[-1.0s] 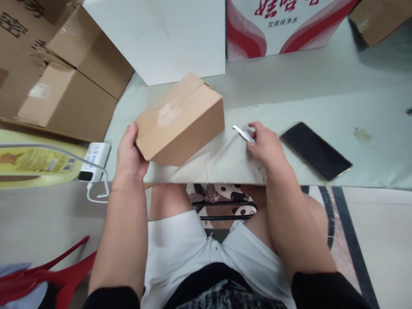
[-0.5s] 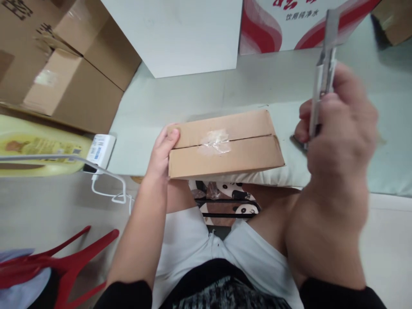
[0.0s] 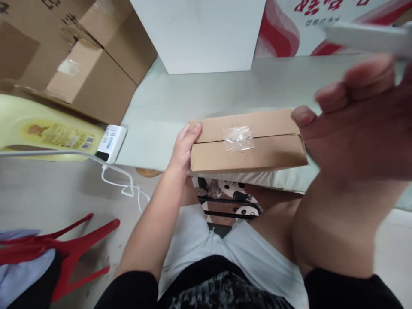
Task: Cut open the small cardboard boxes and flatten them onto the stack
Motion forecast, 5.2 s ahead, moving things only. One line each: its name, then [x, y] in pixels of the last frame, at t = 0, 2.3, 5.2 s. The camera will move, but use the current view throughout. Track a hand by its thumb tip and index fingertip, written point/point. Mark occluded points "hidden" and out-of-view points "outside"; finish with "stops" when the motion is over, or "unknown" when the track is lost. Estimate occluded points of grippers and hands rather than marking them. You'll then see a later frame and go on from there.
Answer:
small taped cardboard box: [248, 142] [194, 95] [222, 179]
silver utility knife: [370, 39] [253, 126] [253, 126]
left hand: [203, 122]/[203, 128] [174, 135]/[168, 134] unknown
right hand: [371, 71]/[334, 48] [240, 145]/[230, 120] [266, 131]/[245, 126]

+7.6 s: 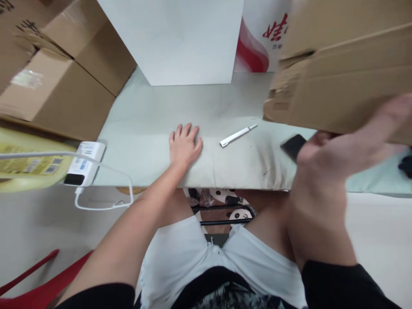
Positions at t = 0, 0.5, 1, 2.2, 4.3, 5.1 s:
small taped cardboard box: [344, 73] [397, 76] [371, 36] stops
small cardboard box with tabbed flaps: [57, 94] [57, 94] [57, 94] [57, 94] hidden [191, 87]
small cardboard box with tabbed flaps: [90, 43] [90, 43] [90, 43] [90, 43] hidden [114, 78]
left hand: [199, 138]/[198, 128] [199, 139]/[199, 128] [198, 139]/[198, 128] [132, 114]/[129, 104] unknown
right hand: [384, 97]/[358, 78] outside unknown

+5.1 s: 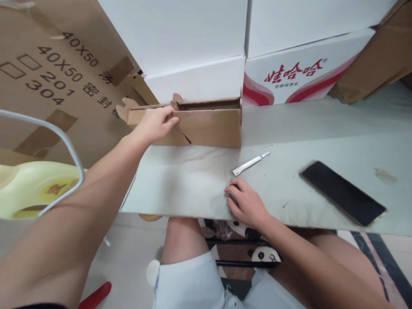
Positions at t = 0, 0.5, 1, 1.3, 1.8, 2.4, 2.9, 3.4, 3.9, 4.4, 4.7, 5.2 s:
silver utility knife: [250, 164] [250, 164] [253, 163] [250, 165] [358, 149] [324, 166] [297, 161] [305, 176] [295, 157] [255, 167] [281, 173] [294, 166]
small cardboard box with tabbed flaps: [207, 124] [221, 130] [196, 171] [202, 199] [245, 182] [242, 183] [248, 182] [251, 188] [225, 158] [207, 147] [212, 156] [242, 173]
small cardboard box with tabbed flaps: [151, 127] [176, 131] stops
left hand: [176, 121]/[172, 123] [206, 130]/[203, 130] [172, 183]/[164, 173] [161, 189]/[156, 175] [194, 177]/[204, 158] [202, 155]/[190, 147] [198, 154]/[187, 163] [221, 180]/[203, 161] [189, 162]/[179, 162] [190, 171]/[199, 166] [224, 187]/[231, 179] [226, 191]/[232, 204]
right hand: [230, 197]/[224, 192] [237, 186]/[231, 180] [259, 172]/[244, 160] [258, 166]/[250, 163] [311, 152]/[319, 143] [290, 165]/[285, 155] [271, 167]/[273, 151] [285, 172]/[278, 176] [275, 158]/[271, 157] [249, 172]/[238, 156] [268, 177]/[251, 166] [280, 168]/[273, 177]

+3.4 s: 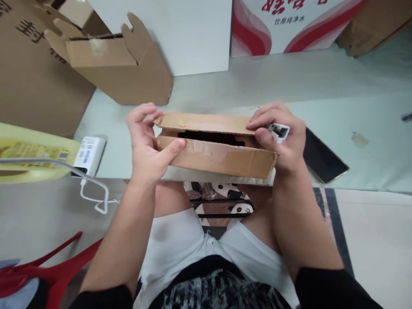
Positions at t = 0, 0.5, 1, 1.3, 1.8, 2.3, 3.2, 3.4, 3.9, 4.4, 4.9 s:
silver utility knife: [277, 132] [276, 119] [232, 129] [254, 130] [269, 123] [343, 110] [270, 123] [267, 124] [258, 126] [268, 128] [262, 130]
small cardboard box with tabbed flaps: [216, 146] [196, 116] [168, 99] [167, 107] [207, 130] [213, 132] [216, 137] stops
left hand: [186, 140]/[166, 117] [153, 121]/[143, 122] [155, 131]/[172, 130] [193, 149]/[207, 143] [185, 148]/[192, 162] [191, 128]/[189, 108] [197, 136]/[200, 108] stops
right hand: [255, 127]/[250, 134] [255, 119]/[251, 119] [223, 134]/[214, 116] [237, 134]/[220, 122] [253, 125]/[245, 136] unknown

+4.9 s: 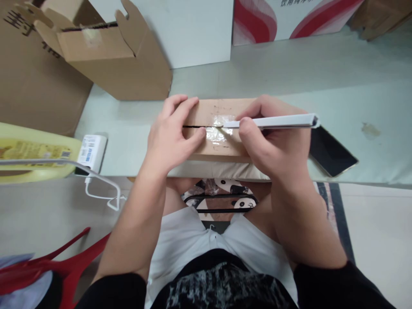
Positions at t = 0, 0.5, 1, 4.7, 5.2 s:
silver utility knife: [272, 123] [277, 124] [289, 128] hidden hidden
small cardboard box with tabbed flaps: [218, 130] [219, 130] [218, 129] [210, 137] [224, 132]
left hand: [201, 131]/[203, 102] [199, 131]/[202, 102] [200, 131]/[201, 102] [145, 162]/[166, 145] [178, 186]/[155, 132]
right hand: [237, 119]/[243, 133] [245, 117]/[244, 132] [254, 117]/[252, 132] unknown

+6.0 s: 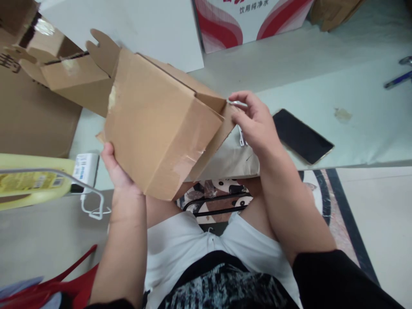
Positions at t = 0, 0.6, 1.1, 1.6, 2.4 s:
small cardboard box with tabbed flaps: [164, 124] [178, 131] [153, 106] [148, 110] [178, 152]
left hand: [106, 139]/[130, 131] [122, 142]/[142, 135] [111, 141]/[137, 124] [109, 144]/[128, 124] [100, 162]/[110, 150]
right hand: [230, 112]/[226, 100] [226, 111]/[224, 94] [200, 144]/[191, 138] [185, 160]/[194, 164] [220, 140]/[217, 135]

